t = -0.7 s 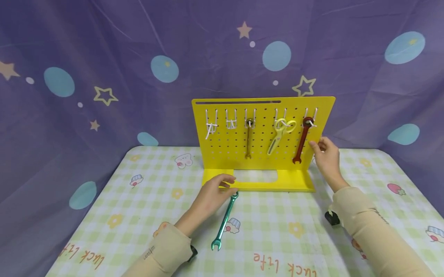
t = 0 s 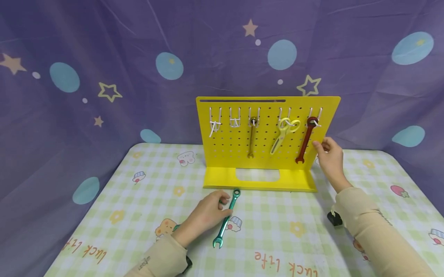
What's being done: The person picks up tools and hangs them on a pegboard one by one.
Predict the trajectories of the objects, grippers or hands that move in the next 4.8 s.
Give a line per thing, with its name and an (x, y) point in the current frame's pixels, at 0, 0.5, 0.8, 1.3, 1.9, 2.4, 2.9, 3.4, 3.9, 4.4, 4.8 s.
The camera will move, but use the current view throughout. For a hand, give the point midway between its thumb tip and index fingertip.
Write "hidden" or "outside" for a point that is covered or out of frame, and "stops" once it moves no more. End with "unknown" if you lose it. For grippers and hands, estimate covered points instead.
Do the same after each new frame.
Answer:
green combination wrench: (228, 219) (227, 218) (226, 216) (225, 214) (226, 212) (229, 197) (229, 181) (231, 167) (234, 154) (234, 149) (233, 146)
left hand: (226, 204) (226, 210) (225, 211) (224, 213) (226, 209) (229, 190) (228, 177) (231, 162) (232, 149) (232, 144) (231, 141)

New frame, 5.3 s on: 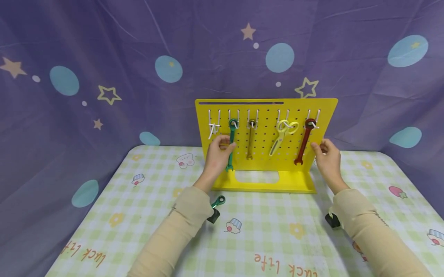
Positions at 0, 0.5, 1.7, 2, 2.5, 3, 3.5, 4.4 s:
left hand: (229, 141) (230, 140) (224, 143) (221, 148) (215, 166) (204, 189) (201, 206) (200, 211)

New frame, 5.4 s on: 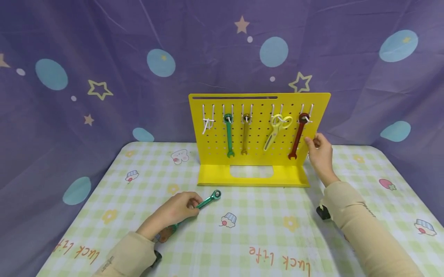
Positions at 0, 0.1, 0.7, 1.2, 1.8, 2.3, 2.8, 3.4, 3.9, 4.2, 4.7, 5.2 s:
longer green combination wrench: (194, 211) (193, 211) (191, 200) (194, 192) (199, 179) (201, 166) (199, 160) (196, 158) (200, 150) (201, 147) (203, 144) (206, 141)
left hand: (196, 208) (196, 208) (195, 195) (197, 187) (201, 174) (202, 161) (198, 154) (196, 152) (198, 145) (200, 142) (201, 140) (203, 137)

